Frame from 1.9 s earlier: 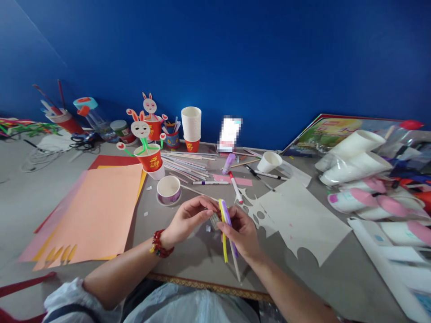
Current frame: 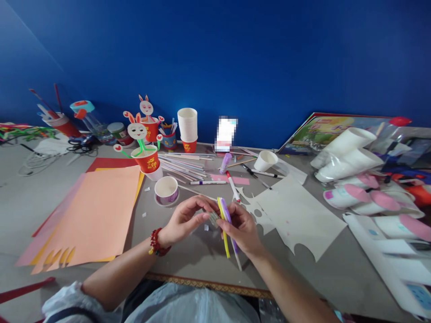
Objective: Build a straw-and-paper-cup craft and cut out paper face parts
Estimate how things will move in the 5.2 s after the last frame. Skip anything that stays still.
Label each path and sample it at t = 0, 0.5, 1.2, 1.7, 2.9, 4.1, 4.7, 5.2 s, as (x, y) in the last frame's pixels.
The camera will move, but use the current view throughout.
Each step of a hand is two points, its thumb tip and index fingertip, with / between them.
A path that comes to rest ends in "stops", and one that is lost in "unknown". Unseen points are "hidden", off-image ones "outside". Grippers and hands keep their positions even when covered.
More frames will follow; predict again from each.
bundle of yellow, purple and white straws: (228, 231) (227, 230) (227, 230) (228, 230) (228, 231) (231, 229) (243, 227) (237, 227)
small roll of clear tape: (214, 219) (213, 217) (211, 214) (213, 214) (213, 216) (213, 211) (206, 179) (210, 172)
left hand: (208, 215)/(211, 212) (208, 213)/(210, 212) (203, 204)/(204, 206) (203, 207)/(211, 205) (205, 215)/(214, 212) (210, 219)/(215, 199) (207, 173)/(211, 171) (225, 156)/(222, 149)
right hand: (218, 221)/(228, 222) (217, 218)/(226, 221) (216, 219)/(225, 221) (219, 218)/(228, 220) (217, 219)/(227, 221) (222, 218)/(231, 219) (238, 202)/(240, 208) (230, 204)/(231, 208)

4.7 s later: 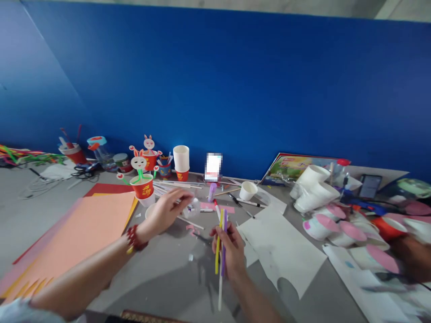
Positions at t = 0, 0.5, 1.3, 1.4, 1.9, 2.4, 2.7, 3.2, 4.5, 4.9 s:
bundle of yellow, purple and white straws: (221, 251) (232, 291) (221, 313) (213, 295) hidden (127, 175) (137, 166) (150, 184) (152, 198) (140, 199)
small roll of clear tape: (192, 205) (197, 199) (202, 191) stops
left hand: (191, 199)/(195, 197) (211, 185)/(209, 179) (210, 230)/(210, 235) (207, 232)/(208, 235) (201, 237)/(202, 238) (198, 222)/(199, 229) (198, 222)/(200, 228) (195, 217)/(194, 223) (187, 205)/(190, 213) (188, 205)/(188, 212)
right hand: (216, 226)/(220, 233) (210, 228)/(213, 234) (210, 241)/(212, 247) (216, 236)/(215, 245) (207, 224)/(206, 230) (202, 219)/(203, 226) (203, 219)/(204, 225) (197, 223)/(200, 224) (180, 238)/(184, 253) (177, 244)/(181, 260)

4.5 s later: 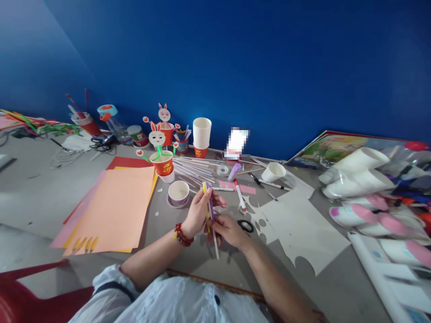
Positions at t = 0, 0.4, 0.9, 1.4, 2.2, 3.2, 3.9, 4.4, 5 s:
bundle of yellow, purple and white straws: (210, 214) (202, 216) (226, 203) (236, 208) (239, 205) stops
purple-colored paper cup: (178, 194) (178, 194) (178, 194) (178, 194) (199, 201) (216, 228) (226, 233) (213, 201) (217, 211)
black-handled scissors: (241, 223) (241, 223) (241, 223) (241, 223) (239, 228) (242, 237) (256, 240) (256, 243) (247, 240)
left hand: (213, 188)/(215, 195) (215, 189)/(214, 195) (204, 198)/(205, 181) (182, 199)/(179, 179) (195, 196)/(196, 184) (207, 226)/(224, 210) (218, 231)/(232, 217) (208, 200)/(215, 197) (207, 205)/(209, 201)
right hand: (207, 219)/(209, 230) (203, 224)/(206, 235) (219, 211)/(220, 225) (236, 211)/(241, 214) (248, 232)/(244, 230) (239, 230)/(223, 224) (236, 221)/(228, 210) (241, 218)/(236, 210) (222, 226)/(232, 207)

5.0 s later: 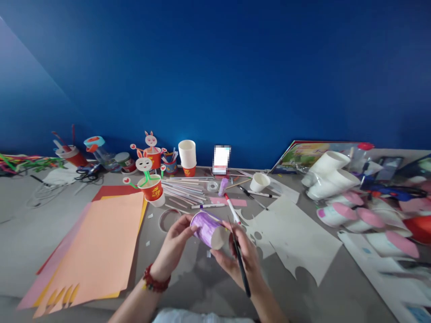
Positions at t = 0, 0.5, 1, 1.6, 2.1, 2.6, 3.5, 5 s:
purple-colored paper cup: (208, 231) (203, 238) (200, 232) (199, 233) (198, 233) (199, 235) (197, 232) (195, 234)
black-handled scissors: (240, 258) (245, 265) (251, 272) (249, 269) (249, 267) (245, 268) (247, 259) (248, 257)
left hand: (197, 225)/(200, 220) (197, 239)/(204, 234) (195, 233)/(202, 229) (195, 234)/(201, 229) (195, 235)/(201, 230) (197, 239)/(201, 236) (195, 237)/(194, 238) (195, 241)/(196, 237)
right hand: (215, 247)/(222, 224) (230, 245)/(225, 232) (226, 250)/(215, 244) (222, 249)/(214, 247) (223, 247)/(215, 248) (225, 253)/(213, 256) (223, 246)/(214, 247) (222, 249)/(215, 255)

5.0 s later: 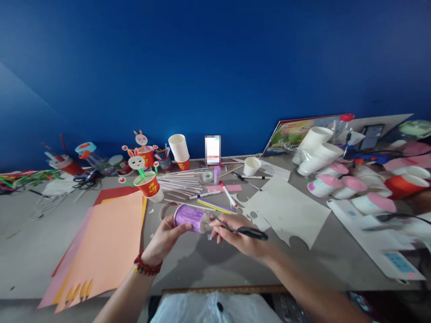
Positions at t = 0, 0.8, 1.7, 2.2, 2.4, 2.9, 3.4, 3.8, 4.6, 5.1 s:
black-handled scissors: (240, 231) (236, 228) (235, 222) (238, 237) (238, 221) (241, 229) (239, 222) (239, 221) (244, 236) (245, 247)
left hand: (192, 225)/(193, 222) (193, 230)/(193, 227) (196, 232)/(197, 231) (196, 229)/(203, 220) (198, 232)/(201, 226) (197, 230)/(202, 223) (199, 231)/(204, 225) (197, 232)/(197, 225) (189, 230)/(191, 220) (188, 222)/(193, 218)
right hand: (216, 227)/(211, 234) (216, 220)/(210, 223) (216, 215)/(220, 221) (217, 230)/(220, 238) (217, 218)/(221, 225) (218, 226)/(221, 235) (217, 220)/(220, 227) (219, 213)/(223, 218) (218, 225)/(219, 236) (219, 235)/(222, 247)

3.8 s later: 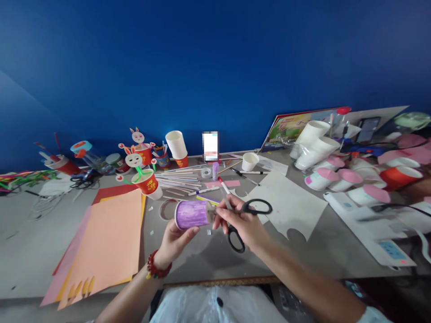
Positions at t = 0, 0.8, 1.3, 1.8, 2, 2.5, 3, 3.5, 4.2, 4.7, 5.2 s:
purple-colored paper cup: (193, 214) (192, 214) (196, 220) (194, 220) (194, 222) (193, 222) (193, 221) (191, 221) (189, 223) (192, 221) (193, 220)
black-handled scissors: (238, 215) (242, 230) (243, 240) (243, 242) (245, 241) (240, 239) (239, 234) (237, 230) (235, 226) (239, 237) (237, 239)
left hand: (196, 228)/(196, 221) (188, 225)/(190, 216) (186, 218)/(192, 214) (186, 222)/(192, 212) (187, 225)/(195, 214) (191, 226)/(195, 221) (191, 230)/(195, 220) (193, 236)/(195, 231) (196, 238)/(193, 232) (181, 219)/(189, 213) (190, 225)/(192, 219)
right hand: (218, 208)/(221, 213) (217, 219)/(218, 230) (217, 229)/(220, 240) (218, 231)/(223, 241) (219, 233)/(222, 242) (216, 232)/(219, 241) (215, 223)/(215, 234) (215, 219)/(218, 230) (213, 215)/(218, 225) (213, 225)/(216, 238) (213, 226)/(217, 239)

